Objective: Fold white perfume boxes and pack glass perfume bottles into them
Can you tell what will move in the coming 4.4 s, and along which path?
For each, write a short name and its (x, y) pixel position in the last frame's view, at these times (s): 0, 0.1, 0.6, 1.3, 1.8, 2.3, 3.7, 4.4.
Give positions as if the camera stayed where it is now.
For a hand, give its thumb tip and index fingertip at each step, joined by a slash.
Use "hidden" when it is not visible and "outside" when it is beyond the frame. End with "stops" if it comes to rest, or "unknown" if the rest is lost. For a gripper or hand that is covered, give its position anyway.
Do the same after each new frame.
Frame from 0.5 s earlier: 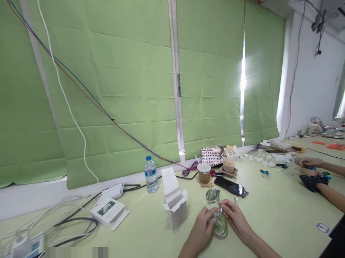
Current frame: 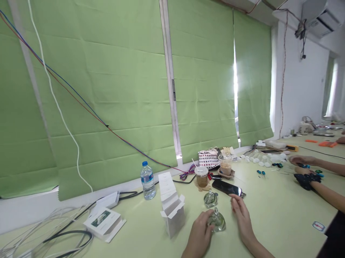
round glass perfume bottle: (217, 221) (217, 220) (217, 219) (220, 222) (216, 221) (211, 208) (179, 208) (179, 217)
silver perfume cap: (235, 203) (235, 203) (228, 199) (218, 208) (216, 212) (215, 200) (182, 194) (180, 208)
white perfume box with green picture: (174, 219) (174, 219) (174, 219) (174, 219) (174, 219) (174, 219) (182, 222) (183, 224)
left hand: (211, 227)/(215, 212) (211, 228)/(215, 212) (211, 228)/(216, 212) (214, 229)/(217, 208) (210, 228)/(214, 210) (181, 230)/(176, 223) (176, 224)/(172, 213) (177, 226)/(175, 212)
right hand: (233, 201)/(230, 196) (237, 200)/(235, 195) (228, 201)/(227, 196) (222, 211)/(216, 204) (220, 223)/(212, 207) (217, 210)/(212, 197) (182, 201)/(180, 189) (185, 216)/(178, 208)

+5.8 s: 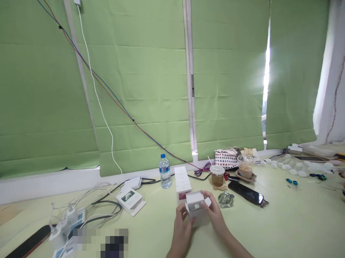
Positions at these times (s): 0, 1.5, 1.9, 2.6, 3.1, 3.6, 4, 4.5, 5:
white perfume box with green picture: (198, 210) (199, 215) (199, 215) (199, 215) (200, 212) (208, 210) (208, 210) (193, 208) (186, 202)
left hand: (192, 217)/(187, 206) (192, 215)/(195, 207) (192, 215)/(192, 205) (192, 216)/(195, 209) (199, 224)/(196, 213) (195, 222)/(196, 210) (198, 226)/(193, 203) (186, 220)/(187, 199) (187, 206)/(176, 189)
right hand: (203, 201)/(202, 194) (206, 205)/(199, 205) (203, 202)/(197, 204) (204, 203)/(197, 204) (204, 204)/(199, 205) (209, 200)/(204, 199) (210, 201)/(204, 202) (201, 213)/(196, 195) (191, 208)/(190, 189)

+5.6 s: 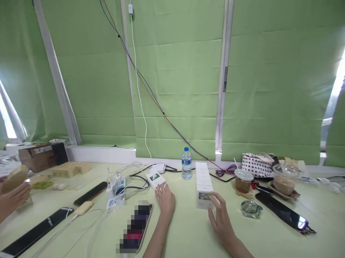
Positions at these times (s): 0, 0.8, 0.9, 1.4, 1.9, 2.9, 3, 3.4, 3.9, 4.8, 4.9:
white perfume box with white flower picture: (156, 180) (180, 198) (180, 196) hidden hidden (191, 214) (191, 215) (192, 219) (189, 222) stops
white cardboard insert: (158, 169) (157, 169) (157, 168) (162, 168) (170, 167) (236, 210) (234, 226) (237, 227) (237, 227) (235, 222) (234, 221)
left hand: (171, 192)/(170, 185) (167, 176)/(164, 174) (165, 172)/(162, 169) unknown
right hand: (212, 209)/(209, 198) (188, 231)/(183, 225) (185, 234)/(180, 226) unknown

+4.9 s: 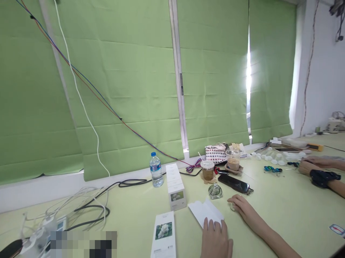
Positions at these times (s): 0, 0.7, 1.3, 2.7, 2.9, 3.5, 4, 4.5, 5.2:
white cardboard insert: (207, 214) (201, 219) (200, 219) (201, 234) stops
round glass perfume bottle: (216, 191) (216, 191) (215, 194) (203, 207) (203, 207) (204, 208) (204, 208) (206, 211) (197, 206)
silver perfume cap: (232, 206) (236, 205) (236, 205) (236, 205) (236, 205) (236, 205) (236, 205) (236, 205) (221, 196)
left hand: (233, 242)/(223, 222) (228, 237)/(223, 212) (228, 235)/(223, 214) (205, 207)/(201, 203) (206, 208)/(202, 204) (208, 211)/(205, 203) (208, 211)/(203, 203) (210, 217)/(207, 209) (201, 205)/(196, 204)
right hand: (234, 204)/(229, 203) (227, 207)/(225, 208) (214, 183)/(212, 183) (209, 191)/(206, 192) (209, 192)/(207, 195) (210, 192)/(208, 196) (209, 193)/(208, 196) (210, 195)/(209, 197) unknown

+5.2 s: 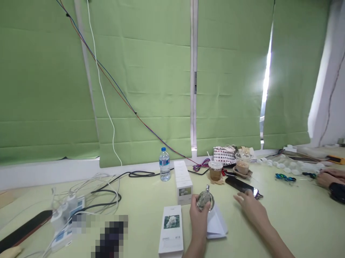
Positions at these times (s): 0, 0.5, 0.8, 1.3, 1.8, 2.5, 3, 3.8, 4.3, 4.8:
white perfume box with white flower picture: (171, 228) (171, 228) (171, 228) (171, 228) (174, 230) (172, 204) (175, 204) (188, 201) (189, 199) (190, 199)
round glass perfume bottle: (205, 201) (210, 206) (211, 208) (219, 205) (234, 205) stops
silver perfume cap: (230, 195) (220, 188) (218, 196) (225, 193) (235, 196) stops
left hand: (208, 201)/(203, 199) (213, 207)/(210, 199) (215, 211)/(213, 203) (220, 215)/(215, 198) (183, 217)/(167, 200) (176, 196)/(156, 186) (180, 199)/(159, 188) (177, 199)/(179, 195) (190, 221)/(185, 198) (190, 222)/(186, 197)

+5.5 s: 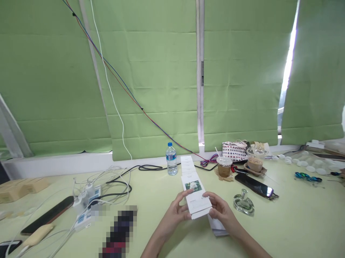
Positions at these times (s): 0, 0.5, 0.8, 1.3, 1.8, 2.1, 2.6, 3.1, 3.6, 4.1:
white perfume box with white flower picture: (196, 195) (196, 197) (197, 197) (197, 197) (197, 196) (197, 195) (197, 196) (195, 210) (198, 212) (201, 218)
left hand: (194, 215)/(192, 190) (194, 218)/(192, 190) (194, 217)/(193, 190) (192, 218)/(193, 191) (196, 218)/(194, 196) (196, 214)/(195, 196) (199, 218)/(195, 197) (192, 215)/(190, 192) (196, 219)/(186, 206) (201, 233)/(197, 230)
right hand: (210, 209)/(203, 197) (211, 210)/(203, 197) (211, 209)/(204, 197) (208, 209)/(204, 199) (209, 208)/(205, 200) (209, 207)/(204, 200) (205, 212)/(204, 189) (207, 214)/(201, 195) (214, 201)/(211, 210) (216, 202)/(207, 204)

